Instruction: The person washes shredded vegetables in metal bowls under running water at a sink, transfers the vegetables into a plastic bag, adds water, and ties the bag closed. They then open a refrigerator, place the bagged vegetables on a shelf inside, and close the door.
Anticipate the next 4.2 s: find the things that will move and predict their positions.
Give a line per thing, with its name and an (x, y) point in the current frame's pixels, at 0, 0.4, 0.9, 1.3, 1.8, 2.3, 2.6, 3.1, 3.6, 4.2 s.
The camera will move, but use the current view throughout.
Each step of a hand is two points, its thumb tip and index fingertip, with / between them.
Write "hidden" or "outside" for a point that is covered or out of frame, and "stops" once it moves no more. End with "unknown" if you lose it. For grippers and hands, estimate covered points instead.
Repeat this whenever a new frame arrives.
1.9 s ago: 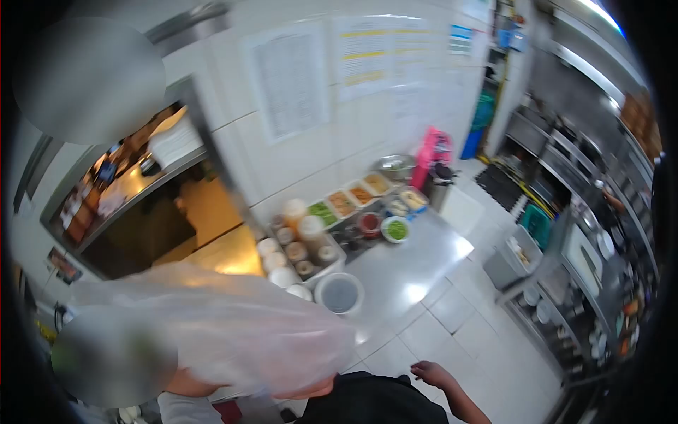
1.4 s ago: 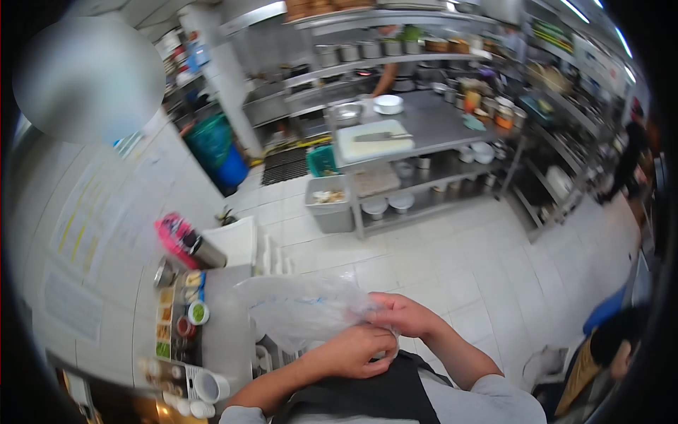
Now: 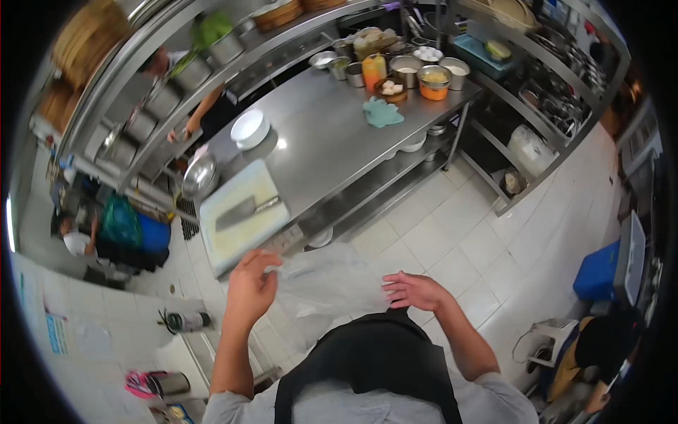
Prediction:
clear plastic bag: (326, 284) (308, 190) (348, 123) (351, 105) (345, 115) (353, 100) (370, 96) (349, 96) (339, 91) (353, 100)
steel mixing bowl: (192, 124) (192, 124) (192, 124) (192, 124) (378, 104) (461, 184) (451, 127) hidden hidden hidden
steel bowl for shredded vegetables: (434, 77) (434, 77) (434, 77) (434, 77) (434, 77) (434, 77) (434, 77) (434, 77) (437, 75) (350, 79)
shredded yellow vegetables: (434, 76) (434, 76) (434, 76) (434, 76) (434, 76) (434, 76) (434, 76) (434, 76) (437, 77) (349, 78)
left hand: (269, 277)/(277, 267) (297, 184)/(298, 158) (316, 124)/(332, 113) (326, 113)/(336, 107) (325, 117)/(329, 112) (336, 86)/(335, 83) (354, 81)/(353, 77) (332, 88)/(328, 87) (320, 95)/(318, 87) (338, 90)/(339, 86)
right hand: (399, 273)/(384, 281) (368, 187)/(359, 187) (376, 110)/(376, 113) (360, 91)/(360, 103) (395, 111)/(394, 117) (452, 196)/(453, 198) (444, 135)/(445, 137) (450, 85)/(453, 88) (448, 81)/(448, 84) (366, 80)/(364, 82)

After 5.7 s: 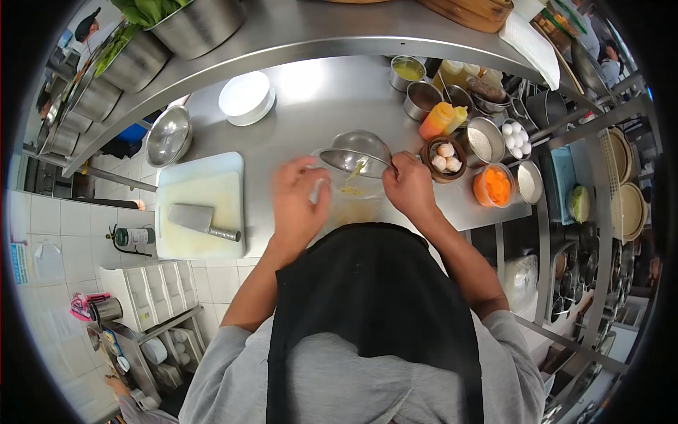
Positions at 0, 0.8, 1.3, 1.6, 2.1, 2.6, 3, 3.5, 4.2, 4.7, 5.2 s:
clear plastic bag: (351, 201) (343, 203) (368, 195) (371, 172) (386, 172) (392, 180) (407, 175) (489, 347) (486, 421) (516, 407) (551, 376)
steel bowl for shredded vegetables: (357, 155) (351, 168) (497, 182) (510, 233) (469, 226) hidden hidden hidden hidden hidden hidden
shredded yellow vegetables: (353, 210) (357, 204) (365, 222) (367, 188) (373, 190) (380, 195) (389, 195) (467, 345) hidden hidden hidden
left hand: (330, 184)/(328, 164) (332, 209)/(320, 176) (334, 201)/(335, 188) (331, 179)/(329, 166) (370, 158)/(367, 149) (377, 175)/(374, 165) (386, 166)/(382, 150) (470, 356)/(475, 352) outside/(499, 414) (518, 407)/(517, 405) (550, 377)/(548, 374)
right hand: (393, 171)/(396, 169) (390, 186)/(393, 187) (494, 206)/(490, 201) (500, 249)/(499, 245) (468, 237)/(460, 240) (426, 281)/(422, 289) (410, 345)/(405, 348) (459, 367)/(471, 346) outside/(484, 420) (514, 409)/(516, 406) (551, 382)/(552, 375)

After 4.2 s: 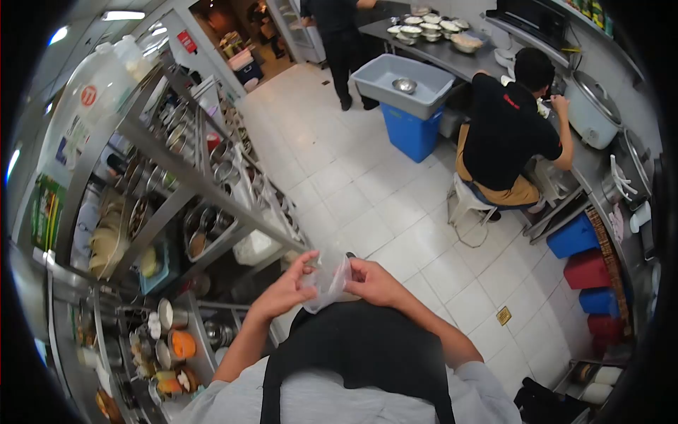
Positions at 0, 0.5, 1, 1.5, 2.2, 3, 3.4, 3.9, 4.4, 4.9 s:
clear plastic bag: (327, 278) (340, 171) (302, 128) (285, 86) (262, 71) (273, 48) (280, 39) (290, 30) (303, 16) (320, 4)
shredded yellow vegetables: hidden hidden hidden hidden hidden (276, 47) (279, 40) (292, 29) (304, 16) (319, 4)
left hand: (318, 291)/(315, 253) (334, 173)/(338, 173) (304, 131)/(304, 135) (278, 84)/(278, 85) (255, 69)/(257, 69) (268, 50)/(270, 51) (272, 35)/(275, 35) (286, 32)/(288, 32) (296, 18)/(301, 16) (315, 4)/(320, 2)
right hand: (340, 286)/(334, 274) (345, 172)/(342, 168) (304, 124)/(302, 126) (293, 84)/(289, 84) (267, 71)/(266, 73) (280, 42)/(277, 44) (291, 39)/(288, 41) (296, 24)/(294, 27) (312, 13)/(310, 15) (328, 2)/(329, 3)

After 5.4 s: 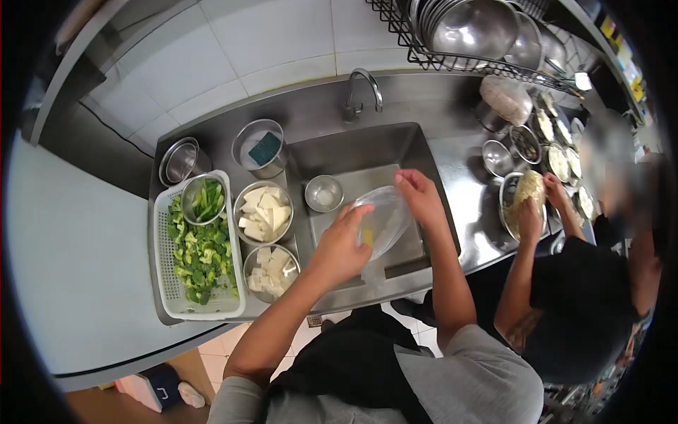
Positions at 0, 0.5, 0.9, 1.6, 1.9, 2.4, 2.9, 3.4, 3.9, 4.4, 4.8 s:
clear plastic bag: (379, 225) (380, 150) (393, 140) (391, 141) (391, 143) (383, 156) (349, 183) (211, 370) outside outside hidden
shredded yellow vegetables: (367, 235) (372, 156) (392, 140) (387, 145) (387, 146) (374, 157) (367, 196) (244, 378) outside outside outside
left hand: (364, 245)/(370, 208) (372, 164)/(369, 135) (392, 146)/(382, 123) (386, 151)/(380, 126) (385, 153)/(380, 128) (369, 172)/(367, 142) (311, 207)/(314, 173) (169, 374)/(140, 335) unknown
right hand: (398, 178)/(396, 177) (362, 104)/(360, 102) (366, 113)/(363, 113) (366, 115)/(362, 115) (365, 116)/(361, 114) (374, 101)/(369, 105) (385, 150)/(384, 141) (205, 338)/(198, 315) unknown

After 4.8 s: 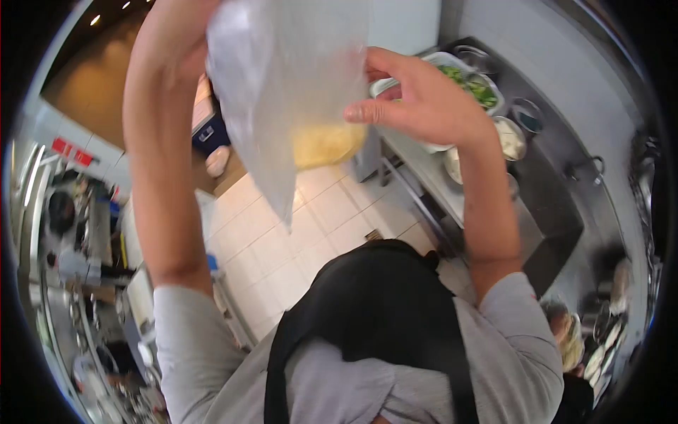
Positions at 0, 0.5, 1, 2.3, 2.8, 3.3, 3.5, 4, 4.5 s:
clear plastic bag: (291, 95) (557, 144) (567, 209) (573, 207) (573, 193) (563, 78) (509, 28) (256, 31) (196, 82)
shredded yellow vegetables: (326, 144) (512, 195) (551, 211) (569, 209) (566, 184) (548, 100) (489, 58) (274, 56) (214, 90)
left hand: outside (557, 131)/(569, 113) (568, 203)/(578, 187) (568, 207)/(575, 192) (578, 182)/(585, 161) (537, 34)/(539, 21) outside (188, 34)/(220, 14) (186, 87)/(195, 79)
right hand: (348, 88)/(347, 59) (584, 136)/(583, 135) (588, 203)/(587, 201) (581, 176)/(577, 176) (586, 202)/(576, 202) (581, 75)/(578, 69) (536, 8)/outside outside (170, 34)/(179, 33)

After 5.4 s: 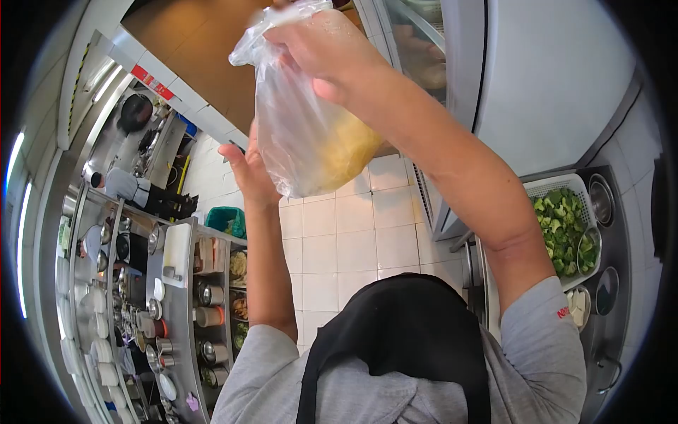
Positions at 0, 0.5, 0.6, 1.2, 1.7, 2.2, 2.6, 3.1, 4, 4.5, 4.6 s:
clear plastic bag: (307, 122) (284, 118) (268, 124) (283, 131) (338, 116) (361, 89) (366, 78) (367, 69) (358, 63) (340, 64) (339, 60)
shredded yellow vegetables: (346, 148) (320, 146) (312, 150) (283, 151) (330, 111) (359, 87) (366, 76) (363, 68) (354, 59) hidden hidden
glass refrigerator door: (418, 85) (418, 85) (418, 85) (418, 85) (418, 85) (418, 85) (418, 85) (418, 85) (418, 85) (456, 53) (467, 47)
left hand: (221, 147)/(274, 106) (303, 156)/(310, 123) (312, 149)/(314, 125) (253, 115)/(278, 108) (328, 102)/(327, 103) (348, 82)/(349, 74) (357, 79)/(357, 70) (355, 72)/(366, 75) (348, 65)/(362, 62) (336, 64)/(347, 60) (334, 61)/(343, 57)
right hand: (266, 41)/(264, 34) (250, 77)/(251, 79) (240, 87)/(240, 86) (281, 123)/(291, 120) (335, 118)/(340, 112) (369, 100)/(367, 94) (378, 74)/(373, 77) (369, 64)/(369, 61) (357, 73)/(372, 69) (389, 56)/(399, 56) (391, 58)/(400, 59)

